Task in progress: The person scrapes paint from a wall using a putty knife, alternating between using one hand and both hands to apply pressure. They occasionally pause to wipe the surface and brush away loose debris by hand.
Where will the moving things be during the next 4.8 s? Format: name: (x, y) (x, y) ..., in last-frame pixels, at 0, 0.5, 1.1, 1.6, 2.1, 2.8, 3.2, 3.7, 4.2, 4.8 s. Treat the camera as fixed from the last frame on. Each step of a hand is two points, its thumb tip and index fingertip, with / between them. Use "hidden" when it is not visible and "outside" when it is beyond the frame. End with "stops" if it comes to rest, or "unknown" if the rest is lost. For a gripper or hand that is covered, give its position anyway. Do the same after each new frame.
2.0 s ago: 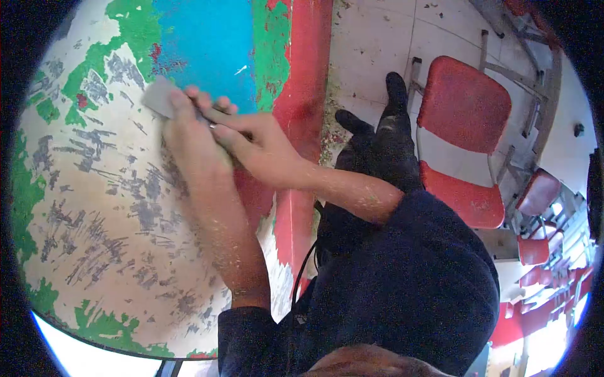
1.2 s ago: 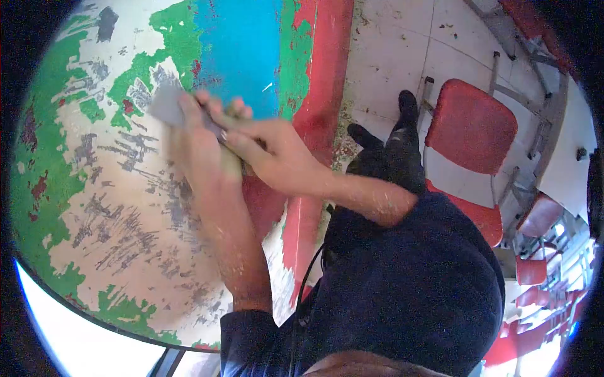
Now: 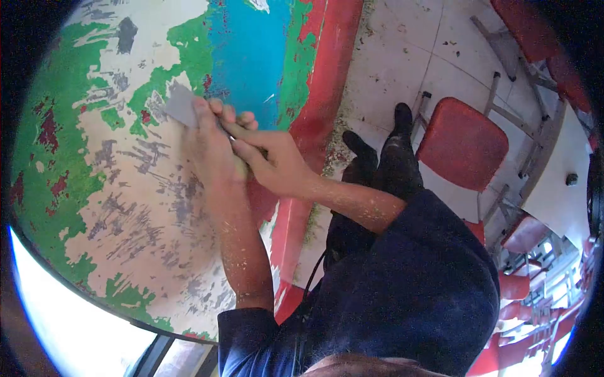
putty knife with pale yellow-green handle: (220, 128) (207, 136) (210, 136) (217, 145) (216, 138) (211, 156) (211, 145) (213, 153) (208, 152) (214, 151)
left hand: (203, 106)/(225, 115) (186, 115)/(207, 124) (188, 104)/(211, 108) (190, 120)/(208, 123) (194, 113)/(214, 117) (186, 123)/(207, 130) (183, 119)/(207, 125) (180, 119)/(201, 129) stops
right hand: (246, 147)/(234, 127) (235, 157)/(220, 132) (235, 154)/(224, 132) (237, 161)/(223, 141) (242, 157)/(227, 136) (236, 166)/(218, 145) (234, 158)/(218, 138) (234, 163)/(214, 141) (232, 166)/(213, 141) (230, 162)/(215, 142)

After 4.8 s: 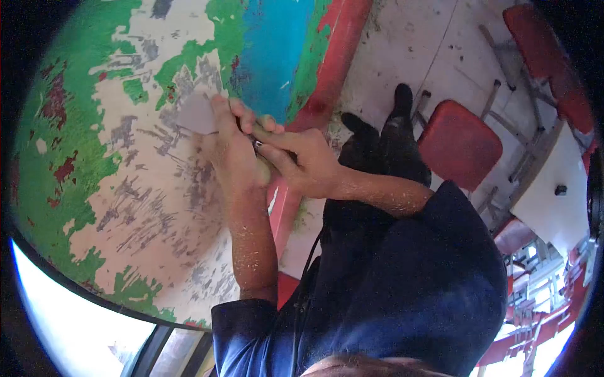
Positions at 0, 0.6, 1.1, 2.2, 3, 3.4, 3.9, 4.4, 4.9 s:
putty knife with pale yellow-green handle: (245, 136) (248, 125) (251, 122) (243, 112) (238, 94) (244, 128) (234, 129) (211, 97) (571, 120)
left hand: (208, 96)/(233, 112) (215, 86)/(241, 104) (224, 75)/(246, 98) (213, 73)/(236, 95) (205, 61)/(235, 81) (202, 86)/(232, 106) (188, 91)/(222, 108) (169, 73)/(205, 71) (321, 144)/(326, 127)
right hand: (262, 148)/(246, 127) (266, 145)/(266, 142) (265, 142)/(263, 138) (265, 135)/(255, 123) (263, 122)/(256, 117) (260, 142)/(256, 137) (257, 152)/(244, 135) (239, 112)/(221, 90) (573, 153)/(569, 108)

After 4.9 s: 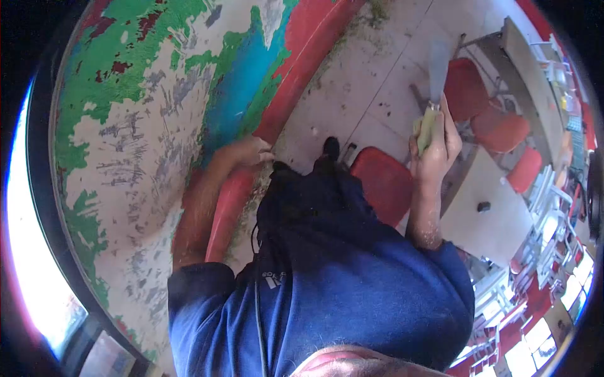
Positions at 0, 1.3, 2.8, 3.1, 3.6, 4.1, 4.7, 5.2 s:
putty knife with pale yellow-green handle: (435, 98) (311, 162) (427, 185) (308, 114) (228, 102) (225, 106) (230, 96) (231, 95)
left hand: (262, 160)/(267, 148) (245, 185)/(245, 179) (216, 227)/(217, 219) (247, 146)/(255, 139) (224, 78)/(236, 83) (217, 73)/(227, 84) (216, 58)/(229, 72) (218, 57)/(231, 75)
right hand: (438, 114)/(436, 94) (321, 190)/(321, 153) (421, 203)/(430, 183) (314, 136)/(312, 109) (240, 121)/(237, 101) (235, 127)/(232, 126) (238, 117)/(235, 103) (236, 113)/(235, 106)

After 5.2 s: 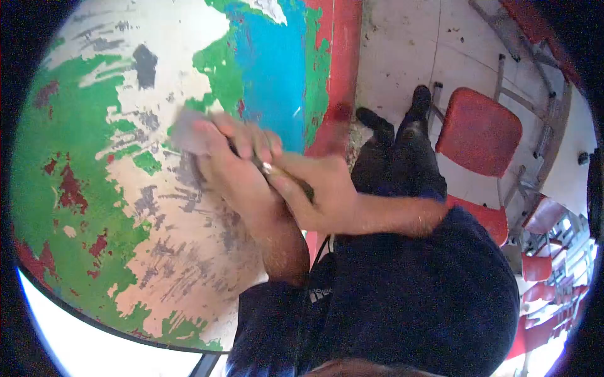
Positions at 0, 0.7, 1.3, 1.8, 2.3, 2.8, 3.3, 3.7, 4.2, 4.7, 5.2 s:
putty knife with pale yellow-green handle: (252, 158) (256, 172) (261, 185) (241, 179) (244, 191) (234, 191) (230, 187) (233, 200) (222, 188) (236, 184) (231, 184)
left hand: (192, 126)/(231, 132) (201, 134)/(230, 142) (210, 153)/(240, 153) (188, 146)/(222, 152) (193, 162)/(225, 169) (180, 164)/(216, 171) (175, 157)/(212, 162) (177, 169)/(214, 175) (178, 166)/(219, 173) (190, 156)/(228, 161) (189, 159)/(231, 164)
right hand: (275, 173)/(269, 160) (272, 178)/(265, 169) (282, 192)/(281, 193) (264, 181)/(266, 181) (274, 199)/(275, 199) (263, 200)/(264, 196) (261, 198)/(263, 193) (248, 202)/(251, 198) (247, 203)/(245, 198) (269, 196)/(272, 195) (270, 192)/(274, 190)

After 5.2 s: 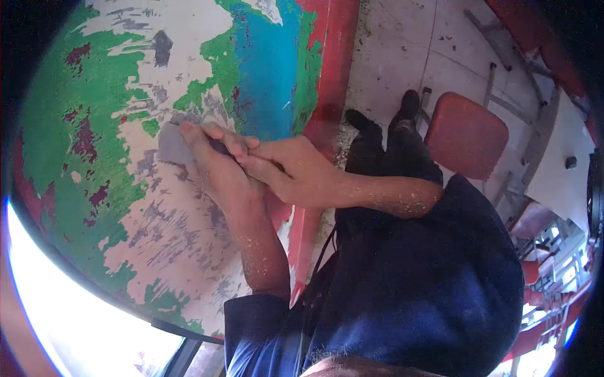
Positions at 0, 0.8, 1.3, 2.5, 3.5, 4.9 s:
putty knife with pale yellow-green handle: (223, 153) (231, 152) (229, 137) (233, 146) (229, 134) (574, 110)
left hand: (190, 129)/(225, 135) (188, 120)/(224, 129) (183, 109)/(225, 121) (184, 114)/(220, 127) (176, 100)/(212, 113) (240, 132)/(235, 105)
right hand: (255, 160)/(259, 163) (254, 154)/(258, 157) (252, 145)/(253, 149) (251, 151)/(249, 147) (247, 140)/(244, 139) (583, 143)/(564, 98)

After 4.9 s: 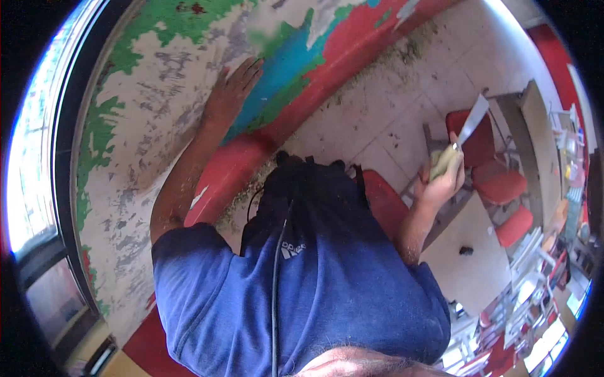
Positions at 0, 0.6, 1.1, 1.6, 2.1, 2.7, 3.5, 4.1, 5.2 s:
putty knife with pale yellow-green handle: (460, 140) (421, 109) (357, 174) (269, 218) (242, 234) (225, 234) (213, 239) (225, 244) (266, 83)
left hand: (243, 84)/(259, 66) (207, 137)/(203, 123) (198, 190)/(198, 179) (112, 273)/(100, 274) (178, 202)/(168, 198) (136, 276)/(129, 261) (101, 255)/(89, 268) (150, 231)/(144, 210) (265, 55)/(275, 65)
right hand: (464, 155)/(455, 137) (427, 121)/(414, 105) (360, 188)/(352, 167) (274, 233)/(269, 212) (247, 247)/(242, 227) (229, 246)/(225, 229) (218, 248)/(215, 236) (233, 255)/(229, 249) (268, 101)/(264, 97)

